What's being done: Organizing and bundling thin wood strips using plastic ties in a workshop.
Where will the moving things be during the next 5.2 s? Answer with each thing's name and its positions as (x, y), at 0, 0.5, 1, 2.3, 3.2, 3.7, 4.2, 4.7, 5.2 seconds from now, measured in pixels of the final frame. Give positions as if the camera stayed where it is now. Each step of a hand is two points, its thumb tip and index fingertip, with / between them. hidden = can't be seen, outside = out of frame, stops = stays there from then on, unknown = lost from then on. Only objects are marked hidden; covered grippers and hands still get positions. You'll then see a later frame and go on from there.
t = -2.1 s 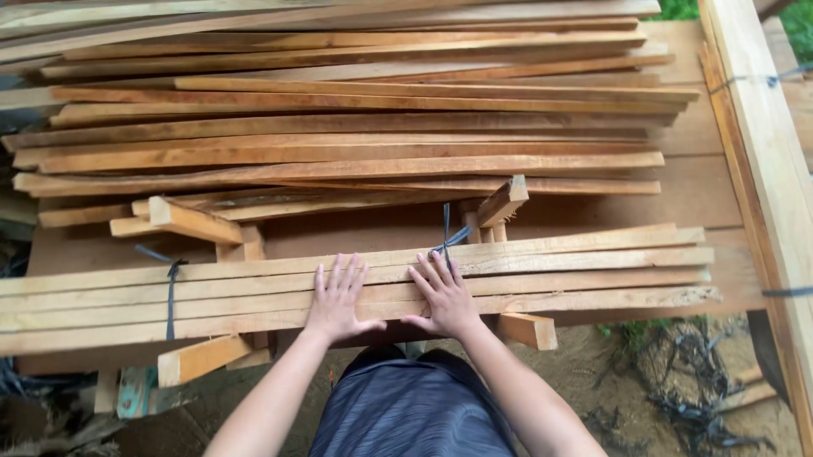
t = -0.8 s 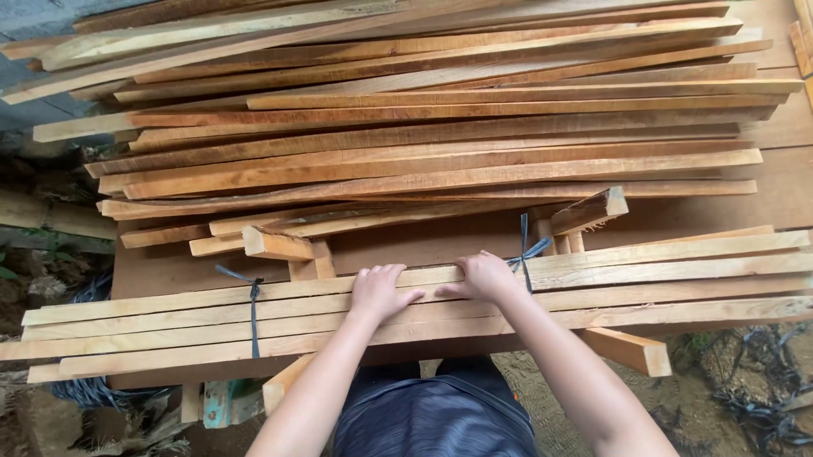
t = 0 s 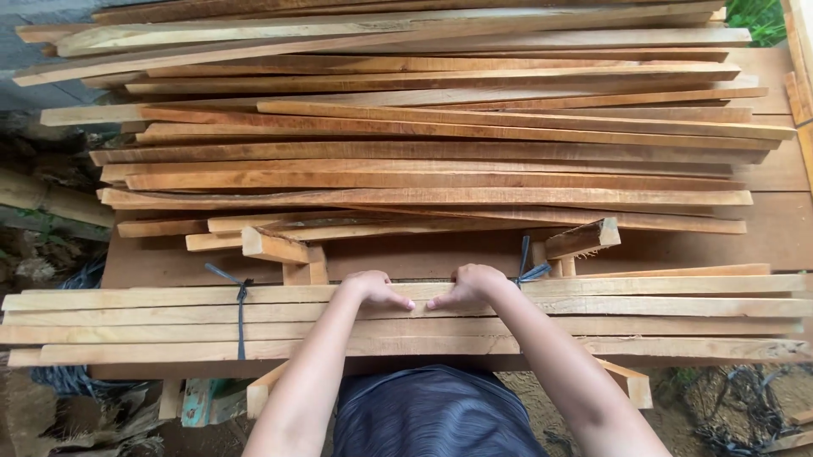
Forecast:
tied bundle of thin wood strips: (401, 319) (399, 329) (396, 343) (418, 364) (428, 360) (385, 353) (372, 341) stops
left hand: (413, 312)/(390, 298) (399, 348)/(382, 304) (388, 356)/(387, 314) (571, 325)/(541, 323) (585, 342)/(552, 326) (349, 367)/(374, 383) (302, 343)/(338, 327) (302, 337)/(328, 323) (297, 323)/(309, 337)
right hand: (426, 312)/(459, 294) (441, 347)/(463, 308) (443, 364)/(452, 304) (568, 395)/(545, 378) (617, 347)/(560, 333) (377, 326)/(378, 311) (309, 320)/(343, 330) (310, 318)/(342, 325) (410, 296)/(427, 285)

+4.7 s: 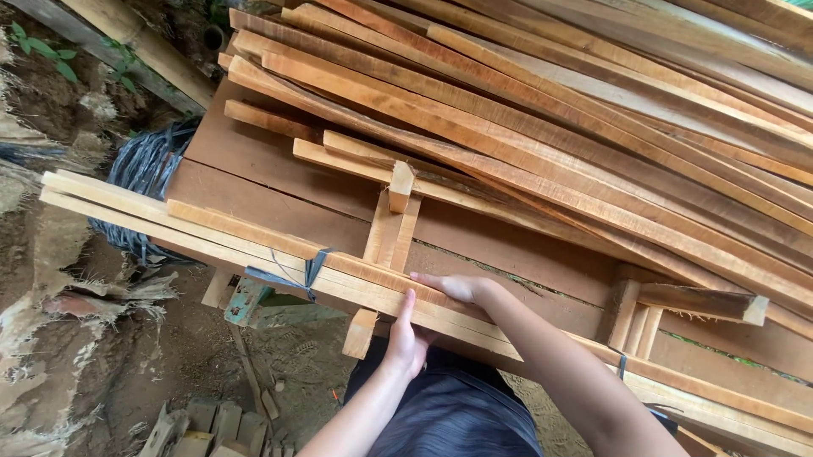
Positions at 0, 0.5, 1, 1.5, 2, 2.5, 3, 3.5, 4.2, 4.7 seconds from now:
tied bundle of thin wood strips: (473, 325) (481, 333) (476, 334) (470, 328) (498, 300) (511, 297) (503, 296) (497, 307) (482, 299) (472, 294)
left hand: (406, 292)/(424, 287) (416, 279)/(401, 292) (414, 298)/(413, 302) (412, 296)/(413, 305) (440, 291)/(444, 299) (443, 262)/(446, 290) (585, 315)/(576, 305) (610, 327)/(552, 311) (581, 328)/(581, 291) (472, 339)/(511, 292)
right hand: (414, 276)/(426, 292) (511, 297)/(520, 290) (514, 317)/(528, 341) (504, 312)/(492, 330) (525, 285)/(550, 308) (536, 279)/(554, 284) (602, 367)/(553, 370) (673, 398)/(615, 377) (662, 391)/(615, 380) (513, 352)/(552, 304)

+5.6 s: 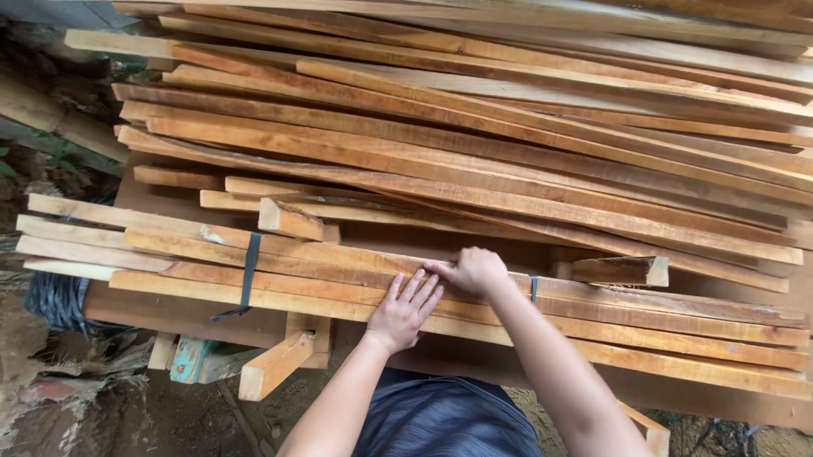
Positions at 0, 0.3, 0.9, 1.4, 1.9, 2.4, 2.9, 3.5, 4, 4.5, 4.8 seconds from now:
tied bundle of thin wood strips: (412, 292) (408, 287) (405, 298) (407, 302) (406, 306) (398, 335) (397, 345) (424, 354) (426, 354) (426, 351) (403, 349)
left hand: (413, 322)/(441, 286) (409, 314)/(438, 281) (421, 338)/(435, 314) (426, 321)/(414, 266) (418, 326)/(404, 276) (420, 354)/(392, 319) (582, 346)/(549, 342) (595, 356)/(569, 350) (622, 385)/(585, 363) (619, 376)/(582, 364) (570, 357)/(579, 352)
right hand: (426, 268)/(461, 273) (418, 259)/(445, 269) (419, 306)/(450, 278) (419, 305)/(450, 277) (454, 334)/(480, 294) (458, 370)/(473, 328) (534, 410)/(531, 403) (606, 371)/(565, 362) (631, 384)/(575, 371) (635, 382)/(573, 361) (544, 395)/(514, 390)

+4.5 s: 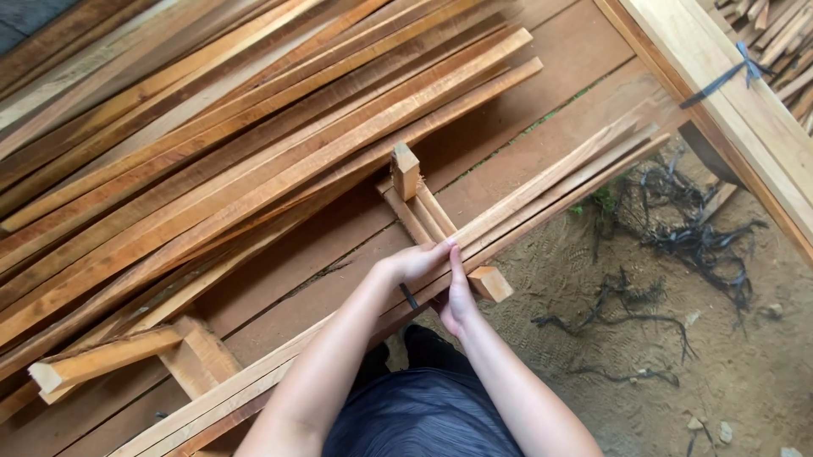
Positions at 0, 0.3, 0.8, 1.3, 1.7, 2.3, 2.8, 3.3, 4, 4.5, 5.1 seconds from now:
tied bundle of thin wood strips: (310, 355) (276, 374) (269, 374) (277, 373) (276, 377) (285, 377) (285, 374) (260, 355) (254, 337) (252, 343) (240, 368)
left hand: (455, 245)/(446, 256) (394, 268)/(398, 257) (188, 443)/(229, 416) (171, 425)/(223, 390) (173, 428)/(222, 396) (229, 395)/(276, 374) (230, 383)/(268, 365) (206, 390)/(258, 370) (213, 365)/(250, 348) (202, 364)/(253, 348) (360, 332)/(317, 264)
right hand: (461, 241)/(439, 259) (410, 309)/(401, 322) (190, 418)/(222, 372) (191, 430)/(233, 378) (171, 424)/(223, 391) (300, 330)/(339, 323) (287, 331)/(322, 334) (255, 317)/(304, 306) (225, 309)/(277, 289) (237, 308)/(281, 286) (383, 279)/(393, 304)

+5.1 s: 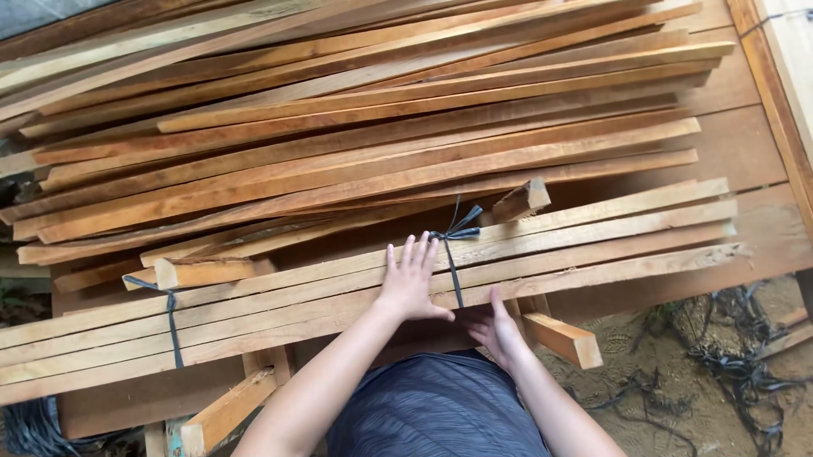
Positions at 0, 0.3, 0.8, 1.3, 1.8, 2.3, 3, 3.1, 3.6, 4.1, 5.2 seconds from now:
tied bundle of thin wood strips: (333, 300) (344, 297) (348, 292) (334, 291) (322, 280) (323, 280) (316, 293) (323, 290) (322, 282) (325, 281) (329, 282)
left hand: (454, 319)/(436, 241) (446, 316)/(453, 251) (447, 313)/(457, 252) (336, 327)/(351, 331) (255, 277)/(288, 301) (254, 275)/(289, 299) (242, 276)/(282, 298) (238, 280)/(279, 301) (251, 277)/(290, 301) (257, 280)/(293, 304) (246, 304)/(276, 316)
right hand: (497, 282)/(480, 306) (537, 272)/(513, 270) (540, 264)/(521, 273) (431, 291)/(427, 301) (306, 265)/(358, 252) (330, 280)/(359, 257) (331, 276)/(356, 258) (331, 277)/(355, 259) (411, 256)/(426, 239) (403, 246)/(434, 241) (415, 253)/(436, 242)

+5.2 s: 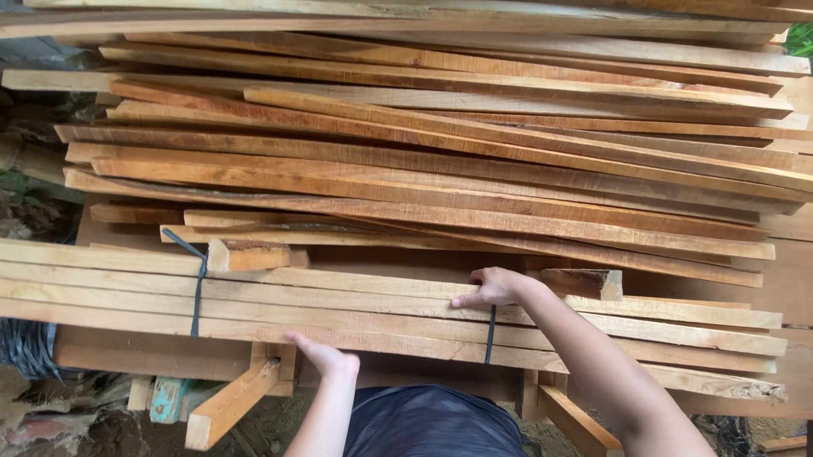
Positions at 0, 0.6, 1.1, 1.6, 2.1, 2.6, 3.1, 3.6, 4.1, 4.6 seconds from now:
tied bundle of thin wood strips: (361, 312) (360, 318) (359, 310) (376, 402) outside outside outside outside outside outside
left hand: (280, 324)/(300, 334) (279, 346)/(297, 341) (272, 332)/(299, 333) outside/(286, 432) outside outside outside outside outside outside
right hand: (454, 305)/(474, 293) (453, 318)/(466, 286) (450, 299)/(465, 288) (508, 393)/(529, 349) outside outside outside outside outside outside

